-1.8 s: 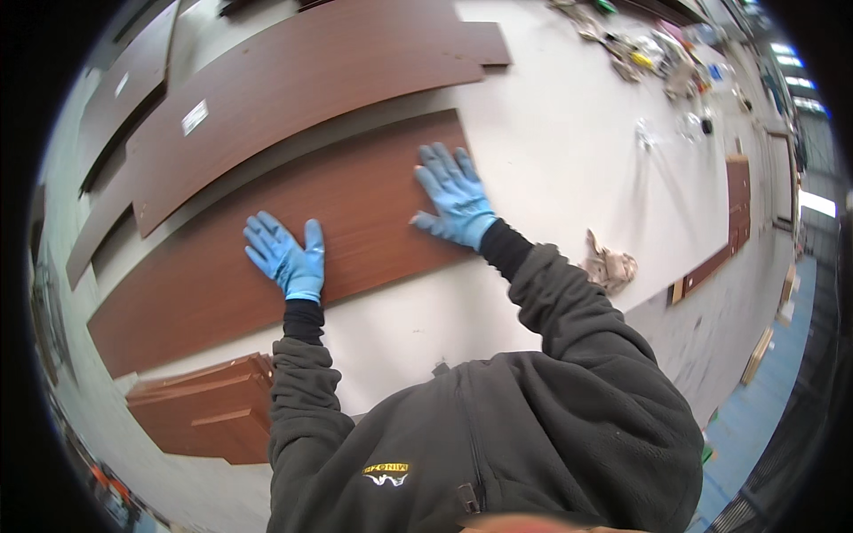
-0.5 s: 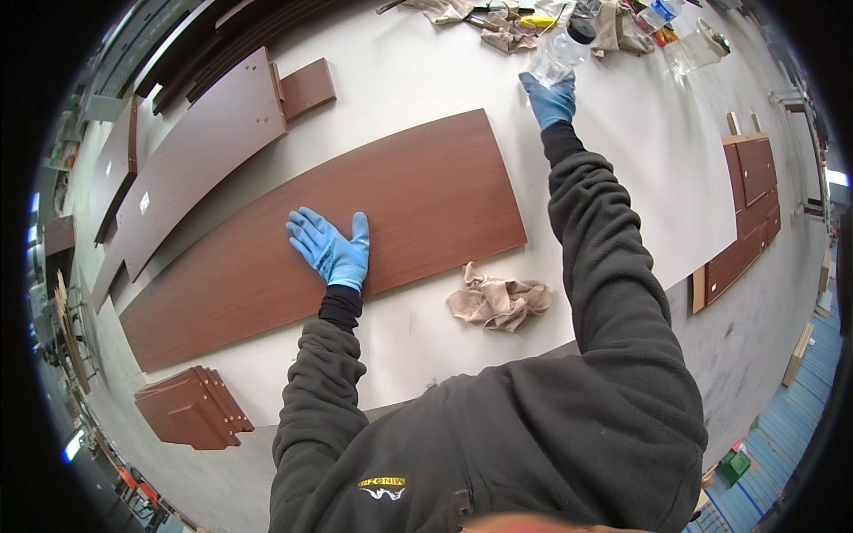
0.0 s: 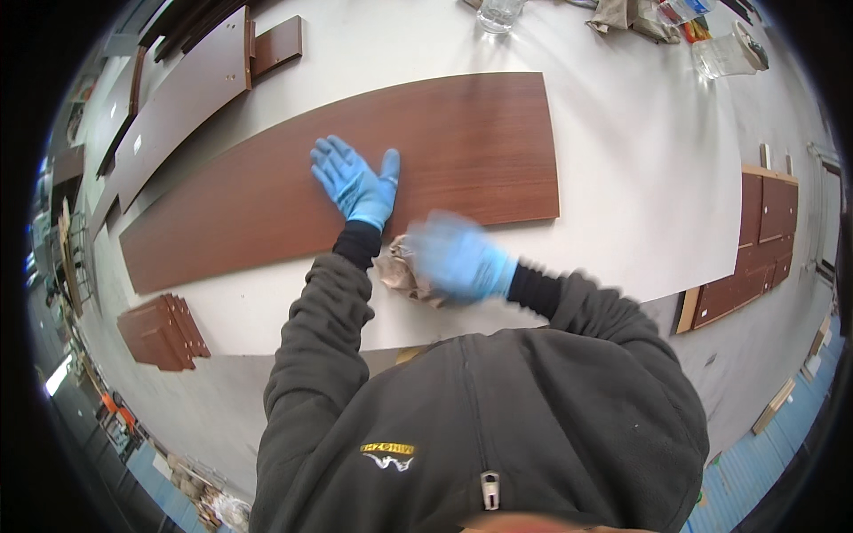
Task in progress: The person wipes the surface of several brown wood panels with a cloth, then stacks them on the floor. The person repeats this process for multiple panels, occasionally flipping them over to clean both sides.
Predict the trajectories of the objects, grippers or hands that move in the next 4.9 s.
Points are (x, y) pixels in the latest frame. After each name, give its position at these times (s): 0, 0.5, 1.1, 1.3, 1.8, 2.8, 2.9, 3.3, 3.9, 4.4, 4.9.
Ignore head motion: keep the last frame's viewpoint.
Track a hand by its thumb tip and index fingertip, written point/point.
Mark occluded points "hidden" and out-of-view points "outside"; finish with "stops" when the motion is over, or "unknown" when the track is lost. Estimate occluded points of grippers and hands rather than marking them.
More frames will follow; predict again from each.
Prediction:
long brown wood panel: (349, 171) (349, 171) (584, 160) (645, 172) (622, 174) (609, 187) (483, 189) stops
beige wiping cloth: (407, 270) (538, 253) (703, 170) (733, 178) (724, 169) (669, 142) (725, 135) (665, 183) (743, 192) (759, 189) (685, 167)
left hand: (398, 150)/(336, 134) (487, 150)/(422, 129) (648, 162)/(618, 134) (699, 184)/(679, 151) (608, 177)/(586, 147) (595, 185)/(579, 156) (594, 186)/(579, 156) (596, 185)/(579, 155) (593, 188)/(573, 158) (596, 191)/(578, 160) (370, 268)/(331, 275)
right hand: (435, 259)/(421, 238) (560, 262)/(562, 237) (699, 197)/(711, 183) (730, 198)/(739, 185) (718, 186)/(724, 168) (685, 162)/(685, 144) (728, 152)/(730, 142) (682, 209)/(687, 185) (734, 203)/(744, 192) (749, 193)/(758, 187) (671, 158)/(671, 150)

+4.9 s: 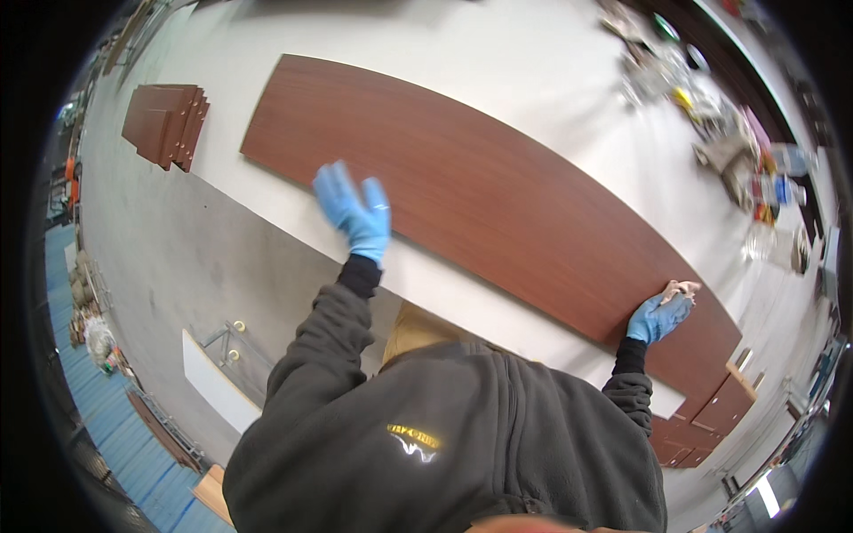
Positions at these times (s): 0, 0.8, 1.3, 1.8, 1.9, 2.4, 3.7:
beige wiping cloth: (678, 292) (268, 157) (240, 154) (281, 58) (262, 105) (249, 122) (669, 351)
left hand: (379, 187)/(346, 167) (352, 196)/(320, 181) (354, 198)/(323, 181) (352, 196)/(323, 180) (354, 199)/(324, 180) stops
right hand: (672, 277)/(675, 272) (290, 165)/(275, 152) (260, 160)/(246, 150) (283, 82)/(279, 64) (274, 128)/(262, 113) (261, 137)/(253, 128) (661, 337)/(672, 338)

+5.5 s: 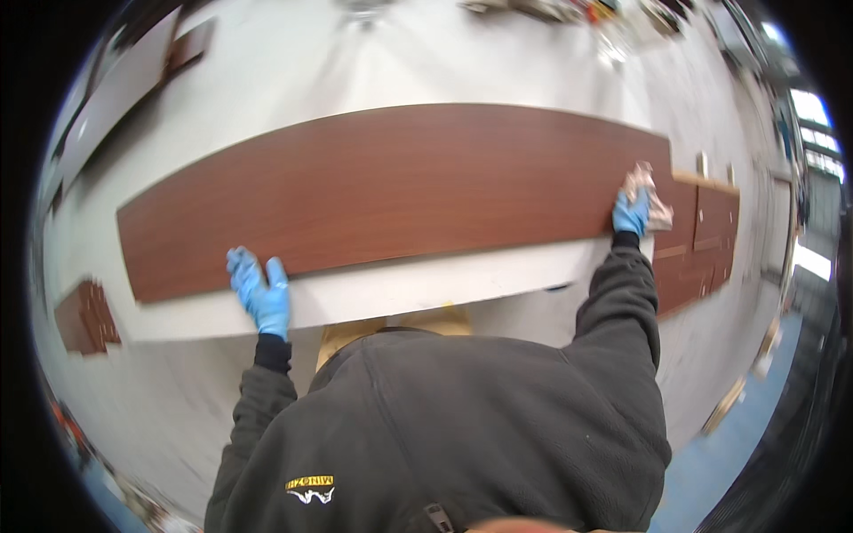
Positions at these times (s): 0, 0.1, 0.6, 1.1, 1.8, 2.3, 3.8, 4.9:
beige wiping cloth: (646, 195) (650, 196) (684, 165) (579, 159) (632, 164) (603, 154) (582, 177) (601, 180)
left hand: (273, 263)/(240, 248) (264, 263)/(235, 249) (245, 257)/(219, 252) (249, 259)/(223, 253) (249, 259)/(225, 255) (575, 144)/(578, 81) (543, 222)/(552, 187) (542, 185)/(544, 180)
right hand: (624, 191)/(638, 185) (638, 195)/(652, 193) (671, 172)/(672, 162) (551, 181)/(559, 154) (598, 149)/(634, 144) (639, 141)/(612, 115) (611, 207)/(613, 199) (625, 253)/(632, 249)

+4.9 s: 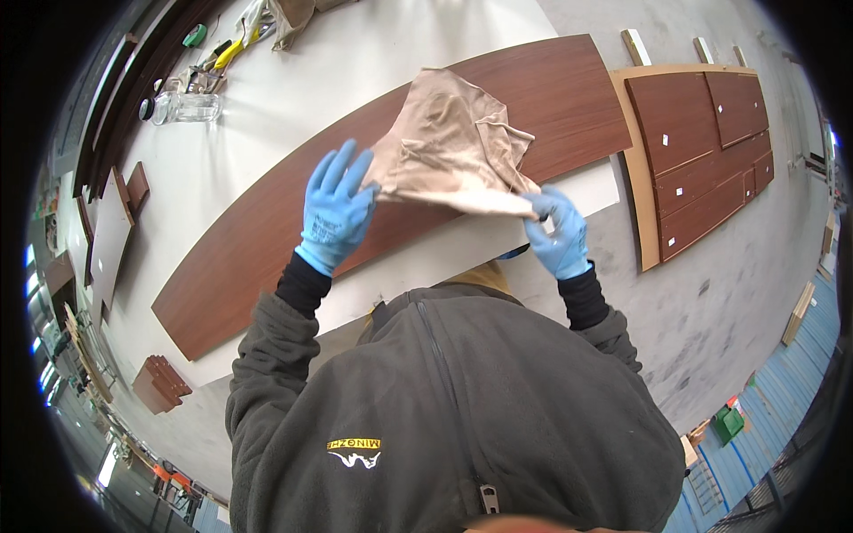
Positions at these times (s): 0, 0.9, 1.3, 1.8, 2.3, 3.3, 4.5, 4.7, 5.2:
beige wiping cloth: (450, 149) (478, 146) (446, 132) (457, 156) (514, 112) (188, 346) (301, 270) (481, 185) (521, 45)
left hand: (373, 195)/(372, 190) (405, 148)/(416, 127) (410, 139)/(437, 133) (399, 138)/(437, 130) (284, 272)/(254, 266) (297, 315)/(296, 291) (281, 359)/(275, 347) (292, 329)/(285, 315) (290, 305)/(308, 296)
right hand: (530, 216)/(534, 210) (533, 153)/(523, 134) (409, 199)/(435, 139) (506, 149)/(457, 125) (500, 113)/(512, 86) (198, 357)/(189, 357) (314, 288)/(293, 275) (477, 194)/(477, 171) (516, 41)/(524, 40)

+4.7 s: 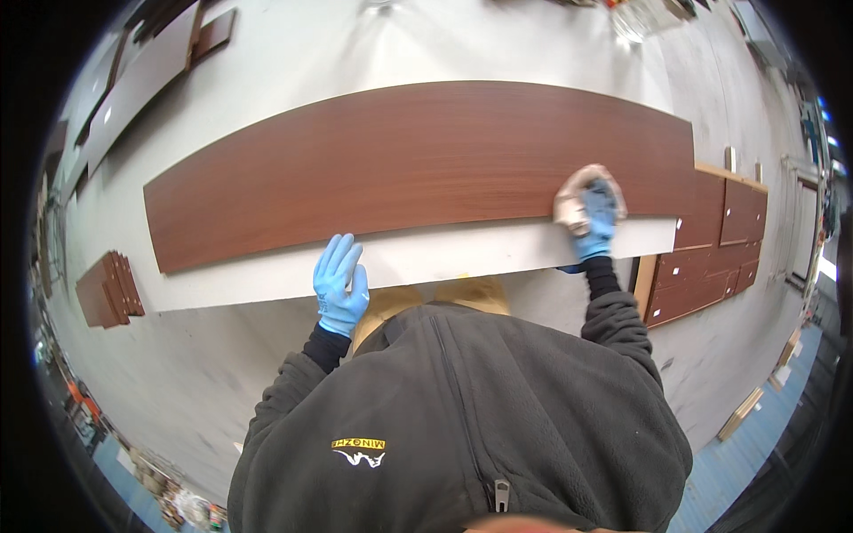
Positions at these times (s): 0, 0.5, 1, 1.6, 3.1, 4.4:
beige wiping cloth: (588, 199) (663, 110) (416, 132) (508, 33) (483, 32) (664, 121)
left hand: (357, 266)/(359, 246) (357, 239)/(372, 240) (365, 215)/(392, 240) (367, 214)/(386, 235) (367, 213)/(389, 239) (345, 223)/(371, 252)
right hand: (581, 205)/(589, 186) (660, 106)/(657, 106) (426, 145)/(412, 127) (502, 57)/(503, 28) (485, 44)/(480, 39) (656, 132)/(653, 126)

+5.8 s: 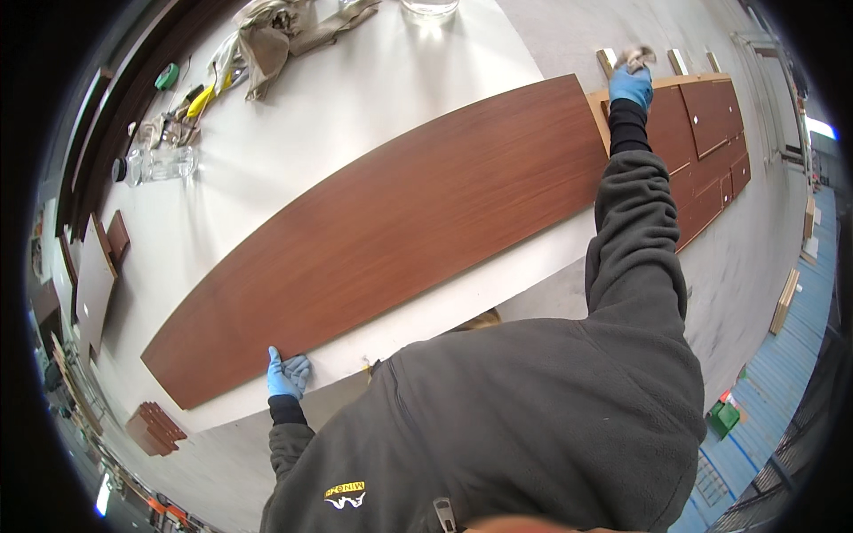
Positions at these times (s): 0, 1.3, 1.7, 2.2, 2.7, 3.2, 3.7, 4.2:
long brown wood panel: (380, 229) (327, 276) (313, 274) (373, 229) (409, 214) (405, 269) (375, 276) (384, 251)
beige wiping cloth: (636, 61) (455, 63) stops
left hand: (270, 344)/(294, 358) (251, 372)/(289, 357) (240, 361)/(262, 321) (264, 313)/(291, 268) (244, 349)/(292, 302) (239, 372)/(244, 354) (284, 371)/(278, 354) (320, 338)/(324, 327)
right hand: (624, 55)/(625, 65) (652, 65)/(639, 68) (736, 67)/(714, 55) (748, 99)/(719, 75) (730, 94)/(701, 88) (717, 117)/(702, 114) (709, 135)/(705, 121) (669, 141)/(662, 138)

